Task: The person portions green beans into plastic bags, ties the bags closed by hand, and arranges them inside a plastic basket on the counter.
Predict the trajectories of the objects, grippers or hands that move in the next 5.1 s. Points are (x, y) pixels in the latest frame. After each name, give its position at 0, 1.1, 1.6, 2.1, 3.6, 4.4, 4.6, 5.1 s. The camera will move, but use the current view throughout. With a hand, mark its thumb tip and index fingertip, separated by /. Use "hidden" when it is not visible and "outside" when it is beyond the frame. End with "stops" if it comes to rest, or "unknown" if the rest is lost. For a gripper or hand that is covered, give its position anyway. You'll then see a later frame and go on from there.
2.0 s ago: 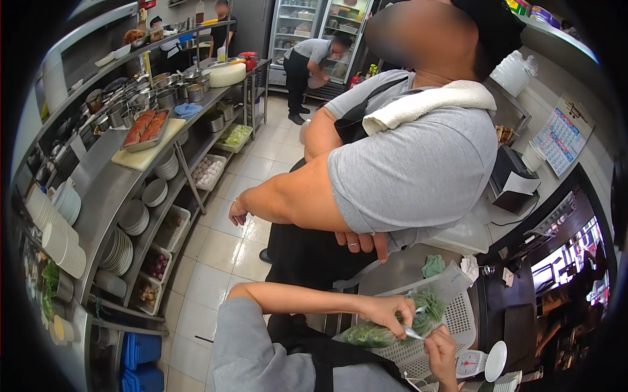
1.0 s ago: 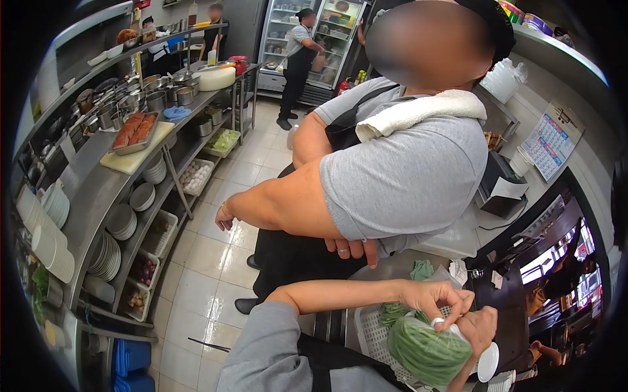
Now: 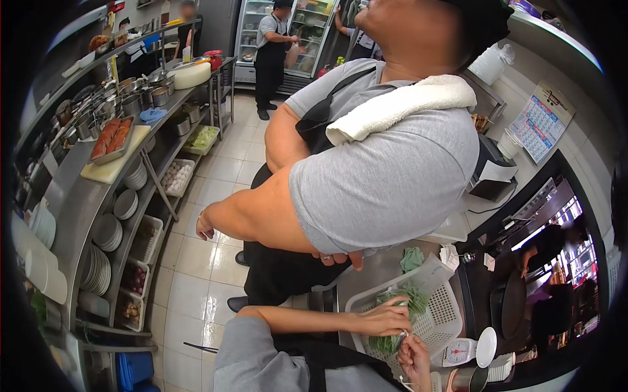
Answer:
clear plastic bag of green beans: (387, 341) (380, 344) (377, 346) (376, 349) (379, 353) (377, 352) (378, 353) (369, 361)
left hand: (401, 334)/(409, 330) (400, 336)/(403, 332) (395, 337)/(394, 338) (401, 337)/(392, 342) (396, 346)/(396, 343) (395, 345)/(396, 344) (395, 346)/(396, 347) (393, 350)/(392, 349)
right hand: (413, 336)/(407, 343) (400, 339)/(411, 338) (395, 343)/(411, 338) (396, 345)/(402, 344) (402, 344)/(403, 347) (401, 340)/(396, 350) (402, 341)/(396, 350) (408, 347)/(403, 354)

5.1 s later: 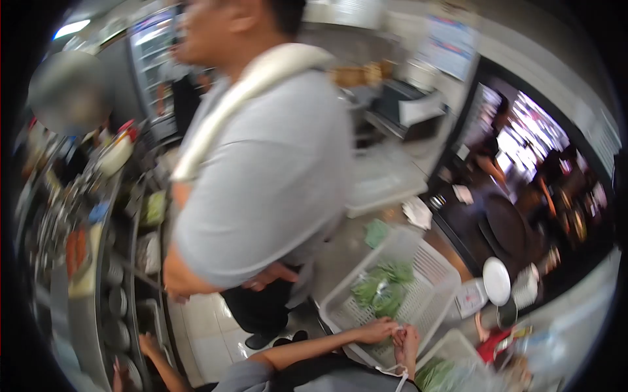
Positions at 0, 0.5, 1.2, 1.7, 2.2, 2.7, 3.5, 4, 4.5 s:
clear plastic bag of green beans: (381, 347) (355, 319) (358, 305) stops
clear plastic bag of green beans: hidden (450, 370) (450, 365) (421, 366) (376, 336) (372, 309) (424, 306) (401, 308) (374, 337)
left hand: (393, 332)/(393, 330) (384, 304)/(382, 306) (398, 334)/(408, 322) (409, 360)/(415, 355) (372, 324)/(382, 307) (380, 311)/(367, 280) (406, 319)/(408, 270) (398, 278)/(412, 305) (397, 318)/(389, 334)
right hand: (405, 324)/(403, 332) (441, 331)/(434, 330) (463, 362)/(463, 361) (416, 346)/(416, 338) (381, 311)/(377, 310) (345, 324)/(339, 326) (419, 321)/(437, 293) (428, 304)/(416, 284) (384, 317)/(382, 309)

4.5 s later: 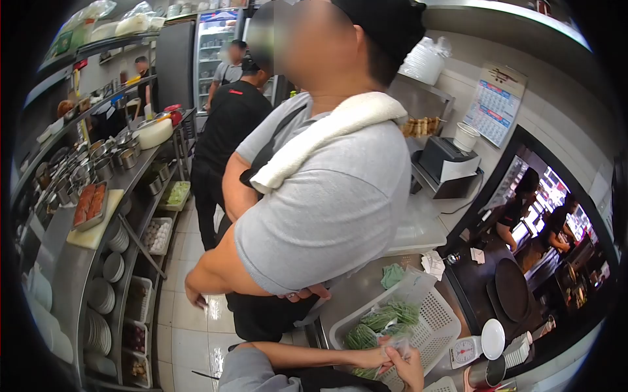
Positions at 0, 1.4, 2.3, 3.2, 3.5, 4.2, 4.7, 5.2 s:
clear plastic bag of green beans: (378, 365) (374, 370) (384, 356) (425, 367) (389, 352) (379, 355) (386, 367) (393, 360)
left hand: (403, 351)/(391, 365) (389, 348)/(385, 360) (398, 363)/(402, 353) (422, 338)/(428, 331) (408, 351)/(414, 345) (404, 352)/(411, 346) (393, 364)/(400, 361) (396, 359)/(400, 356)
right hand: (391, 348)/(389, 341) (455, 361)/(454, 354) (420, 366)/(418, 374) (425, 318)/(431, 314) (427, 342)/(430, 343) (410, 354)/(408, 352) (402, 364)/(394, 369) (402, 366)/(407, 362)

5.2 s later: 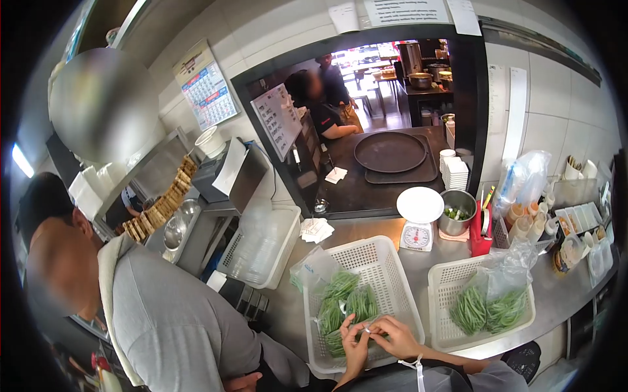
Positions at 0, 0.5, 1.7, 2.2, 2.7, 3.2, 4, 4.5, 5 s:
clear plastic bag of green beans: (365, 337) (363, 339) (377, 339) (379, 338) (376, 339) (377, 339) (377, 339) (375, 335) (377, 332)
left hand: (369, 330)/(368, 325) (358, 328)/(359, 325) (374, 326)/(379, 325) (384, 329)/(385, 328) (376, 325)/(378, 325) stops
right hand: (373, 336)/(372, 330) (364, 334)/(366, 326) (378, 330)/(384, 317) (387, 321)/(389, 312) (379, 328)/(383, 325) stops

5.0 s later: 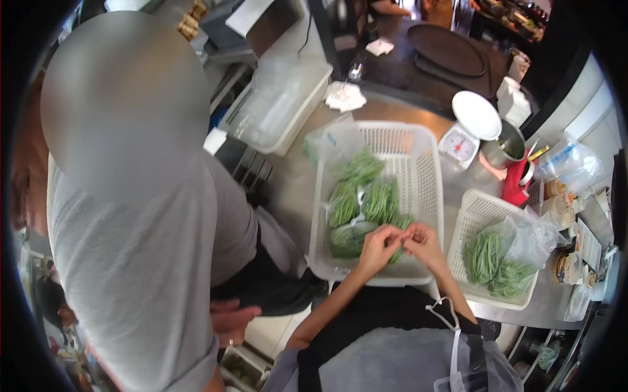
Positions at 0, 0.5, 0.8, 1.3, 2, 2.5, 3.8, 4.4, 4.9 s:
clear plastic bag of green beans: (395, 245) (394, 246) (389, 250) (392, 249) (392, 249) (394, 189) (401, 174) stops
clear plastic bag of green beans: (483, 255) (483, 255) (483, 255) (483, 255) (483, 255) (483, 255) (414, 232) (386, 200) (398, 248)
left hand: (400, 237)/(401, 234) (400, 239)/(402, 233) (403, 245)/(406, 235) (403, 242)/(400, 235) (403, 243)/(403, 243) (376, 182)/(377, 172) (435, 221)/(435, 215) (413, 255)/(414, 250) (408, 262)/(410, 253)
right hand: (402, 240)/(407, 237) (403, 248)/(410, 243) (409, 243)/(414, 238) (408, 238)/(410, 234) (415, 235)/(414, 234) (492, 225)/(501, 213) (466, 227)/(458, 224) (437, 227)/(437, 214) (446, 258)/(446, 254)

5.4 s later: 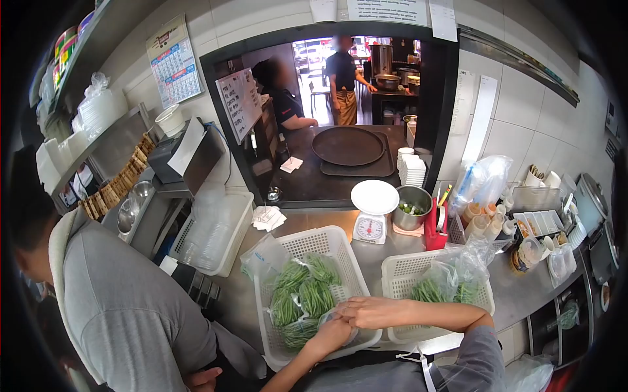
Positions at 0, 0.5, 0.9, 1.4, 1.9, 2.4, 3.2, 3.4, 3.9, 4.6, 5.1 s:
left hand: (349, 328)/(350, 323) (347, 332)/(349, 331) (324, 332)/(326, 316) (339, 348)/(342, 313) (341, 347)/(352, 309) (340, 349)/(355, 313) (335, 326)/(333, 298) (338, 330)/(321, 294) (344, 326)/(345, 314) (345, 320)/(345, 306) (324, 313)/(324, 302)
right hand: (358, 323)/(345, 316) (354, 328)/(353, 325) (367, 320)/(365, 318) (351, 344)/(349, 342) (351, 341)/(346, 341) (357, 337)/(357, 335) (339, 334)/(330, 326) (332, 320)/(330, 323) (312, 331)/(309, 327) (317, 326)/(312, 334) (317, 318)/(311, 314)

